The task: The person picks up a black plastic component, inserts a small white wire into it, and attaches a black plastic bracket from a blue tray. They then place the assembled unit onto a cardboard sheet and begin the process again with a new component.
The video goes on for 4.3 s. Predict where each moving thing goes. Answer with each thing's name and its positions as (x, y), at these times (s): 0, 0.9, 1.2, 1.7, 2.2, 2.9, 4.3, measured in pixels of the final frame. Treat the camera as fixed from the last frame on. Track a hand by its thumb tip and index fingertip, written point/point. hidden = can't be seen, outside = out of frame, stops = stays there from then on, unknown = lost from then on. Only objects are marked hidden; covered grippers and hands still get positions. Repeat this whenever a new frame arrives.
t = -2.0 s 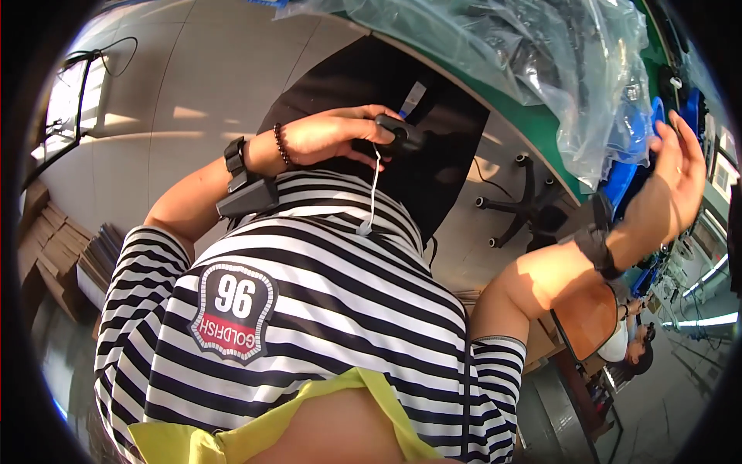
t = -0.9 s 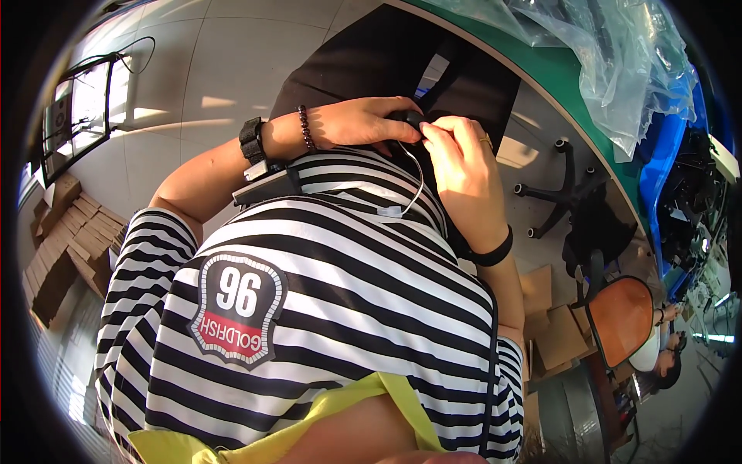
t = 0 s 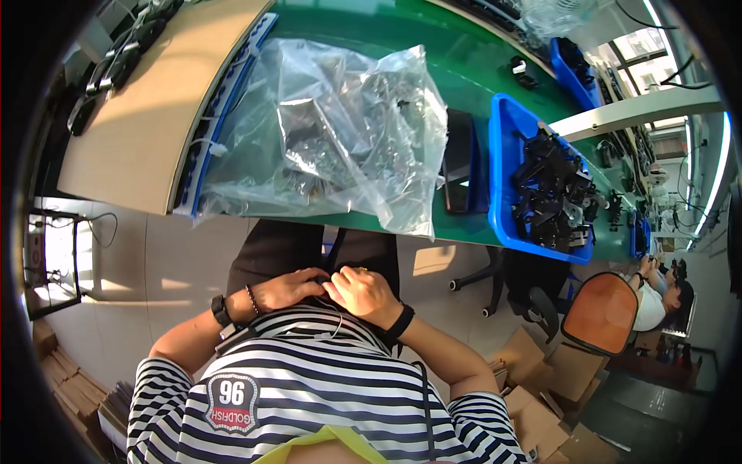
black plastic housing with white wire: (321, 282) (313, 267) (316, 268) (318, 268) (312, 271) (318, 270) (312, 250)
left hand: (314, 295)/(325, 294) (308, 279)/(319, 267) (304, 290)/(316, 268) (316, 272)/(319, 264) (307, 268)/(316, 263) (311, 262)/(324, 262) (304, 239)/(312, 241)
right hand: (326, 286)/(341, 285) (324, 275)/(330, 265) (323, 272)/(331, 263) (330, 279)/(336, 270) (321, 271)/(330, 257) (325, 267)/(330, 255) (312, 263)/(322, 229)

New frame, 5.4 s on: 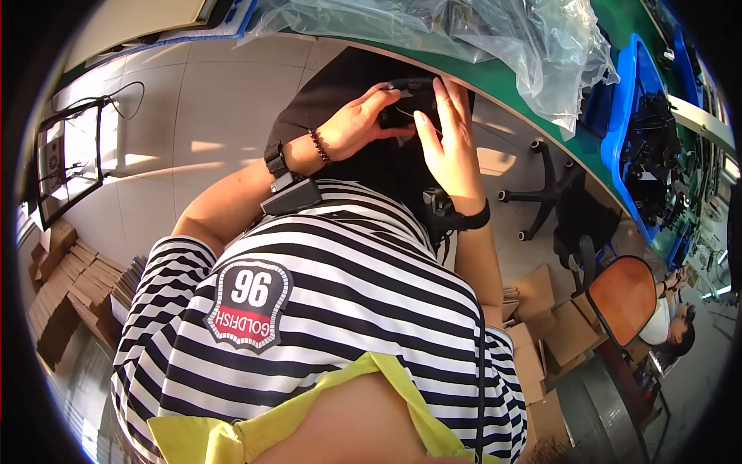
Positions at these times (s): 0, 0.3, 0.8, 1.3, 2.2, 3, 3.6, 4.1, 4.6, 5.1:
black plastic housing with white wire: (407, 102) (403, 101) (400, 104) (399, 104) (411, 120) (410, 126) (413, 127) (411, 126) (406, 128) (587, 119)
left hand: (389, 92)/(408, 95) (390, 89)/(402, 91) (388, 95)/(402, 95) (388, 94)/(403, 91) (401, 117)/(411, 108) (405, 130)/(412, 113) (407, 134)/(410, 115) (405, 133)/(410, 115) (404, 136)/(411, 116) (372, 110)/(434, 110)
right hand: (402, 129)/(415, 87) (400, 125)/(419, 84) (407, 129)/(418, 91) (400, 132)/(415, 92) (418, 121)/(418, 104) (420, 131)/(421, 113) (420, 134)/(424, 116) (421, 134)/(424, 116) (419, 137)/(424, 117) (599, 139)/(640, 58)

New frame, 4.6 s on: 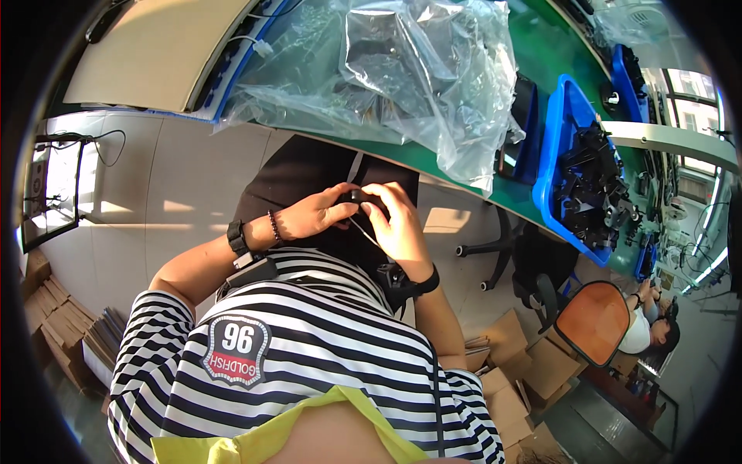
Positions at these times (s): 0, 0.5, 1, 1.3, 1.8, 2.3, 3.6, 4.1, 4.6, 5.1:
black plastic housing with white wire: (356, 200) (476, 184) outside outside stops
black plastic housing with white wire: hidden hidden hidden hidden (113, 17) (97, 44) (314, 216) (336, 188) (339, 187) (339, 193)
black plastic bracket: hidden hidden hidden hidden hidden (598, 162) (550, 253) (343, 231) (366, 197) (358, 200)
left hand: (353, 207)/(360, 188) (317, 194)/(370, 187) (211, 225)/(239, 197) unknown
right hand: (365, 208)/(369, 190) (484, 199)/(524, 116) outside outside (558, 86)/(565, 60) (596, 161)/(602, 157) (536, 251)/(539, 225) (366, 222)/(356, 220) (360, 215)/(354, 208) (341, 231)/(351, 208)

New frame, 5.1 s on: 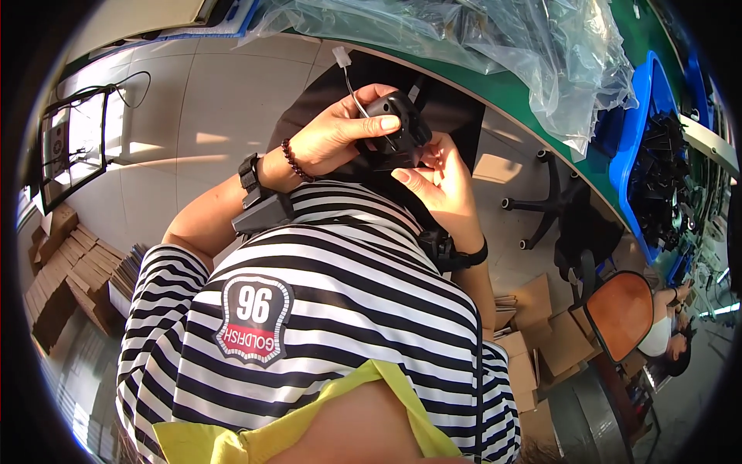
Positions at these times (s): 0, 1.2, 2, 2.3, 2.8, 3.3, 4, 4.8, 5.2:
black plastic housing with white wire: (395, 124) (392, 125) (392, 144) (372, 136) (366, 134) (374, 135) (403, 134) (395, 143) (401, 141)
black plastic bracket: (419, 133) (412, 143) (407, 154) (382, 153) (378, 153) (384, 154) (409, 154) hidden hidden
small black knob screw: hidden hidden hidden hidden hidden outside (535, 193) (418, 147) (420, 148)
left hand: (392, 120)/(405, 97) (397, 128)/(397, 107) (392, 156)/(401, 132) (373, 148)/(382, 129) (368, 142)/(375, 122) (378, 143)/(382, 123) (403, 145)/(406, 126) (410, 173)/(412, 134) (412, 172)/(416, 136)
right hand: (395, 168)/(408, 142) (408, 163)/(421, 140) (609, 47)/(613, 38) outside outside (584, 0)/outside (521, 198)/(531, 185) (424, 152)/(426, 136) (422, 156)/(423, 143)

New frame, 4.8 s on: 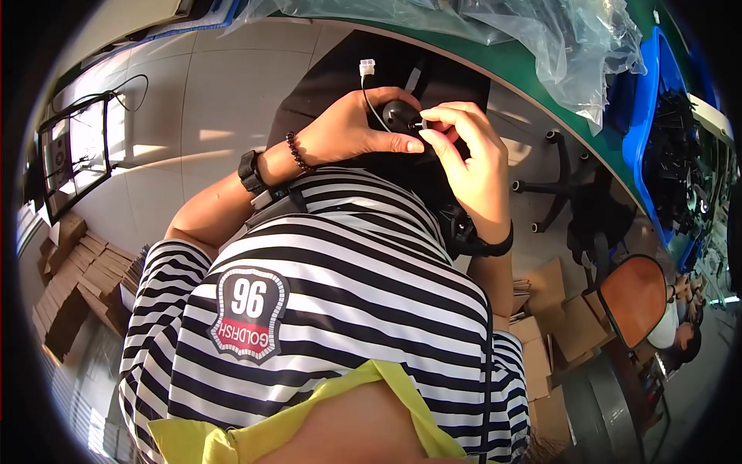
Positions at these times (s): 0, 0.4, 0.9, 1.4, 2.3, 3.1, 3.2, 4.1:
black plastic housing with white wire: (400, 121) (405, 120) (381, 120) (379, 112) stops
left hand: (418, 152)/(418, 112) (420, 151)/(421, 115) (397, 155)/(403, 118) (389, 145)/(397, 109) stops
right hand: (431, 129)/(432, 112) (429, 133)/(429, 119) (399, 135)/(415, 130) (391, 113)/(409, 102) (391, 126)/(417, 112) (387, 119)/(408, 110) (389, 121)/(410, 112) (390, 124)/(405, 112)

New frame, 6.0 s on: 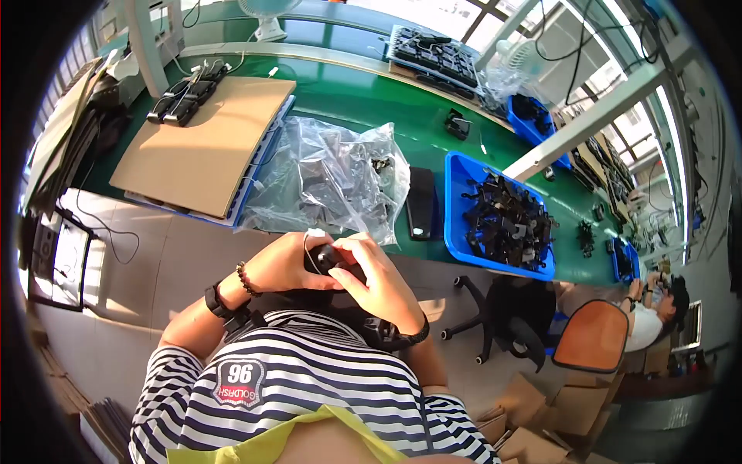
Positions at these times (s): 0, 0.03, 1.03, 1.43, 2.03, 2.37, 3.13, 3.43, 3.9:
black plastic housing with white wire: (323, 259) (326, 258) (353, 268) (348, 273) (375, 255) (358, 250) (330, 245) (342, 252) (347, 223)
left hand: (334, 282)/(330, 252) (337, 280)/(333, 250) (365, 294)/(363, 261) (347, 297)/(350, 266) (375, 279)/(373, 248) (361, 273)/(364, 242) (334, 274)/(334, 237) (342, 245)/(346, 216) (338, 230)/(347, 194)
right hand: (330, 268)/(336, 247) (335, 267)/(341, 244) (362, 274)/(370, 256) (354, 282)/(369, 264) (386, 267)/(398, 247) (368, 257)/(377, 237) (335, 250)/(349, 234) (360, 237)/(368, 229) (350, 249)/(369, 216)

